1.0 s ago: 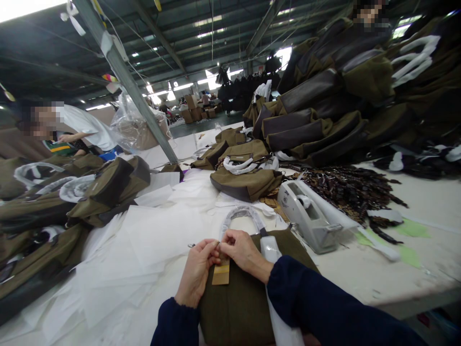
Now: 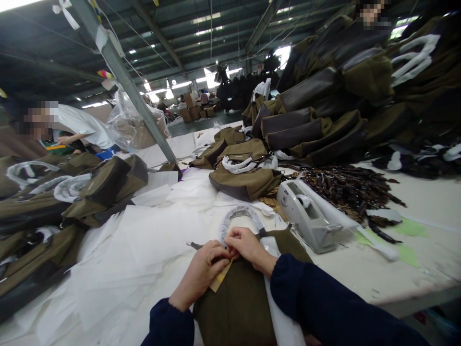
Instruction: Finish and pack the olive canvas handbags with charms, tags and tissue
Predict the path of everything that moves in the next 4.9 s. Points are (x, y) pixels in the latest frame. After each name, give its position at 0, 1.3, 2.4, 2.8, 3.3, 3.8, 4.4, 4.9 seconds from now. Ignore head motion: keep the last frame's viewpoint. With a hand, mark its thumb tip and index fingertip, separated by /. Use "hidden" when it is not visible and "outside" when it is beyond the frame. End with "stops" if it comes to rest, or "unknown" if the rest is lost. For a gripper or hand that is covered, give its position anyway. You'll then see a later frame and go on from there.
brown kraft hang tag: (220, 275) (223, 267) (228, 265) stops
left hand: (229, 260)/(234, 262) (223, 244)/(224, 247) (222, 242)/(219, 243) stops

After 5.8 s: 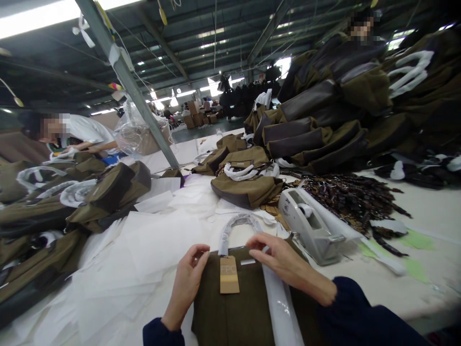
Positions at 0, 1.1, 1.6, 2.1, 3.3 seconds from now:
olive canvas handbag with wrapped handles: (249, 306) (257, 288) (258, 291) (259, 294) (239, 249)
right hand: (252, 253)/(248, 251) (300, 278)/(294, 272) unknown

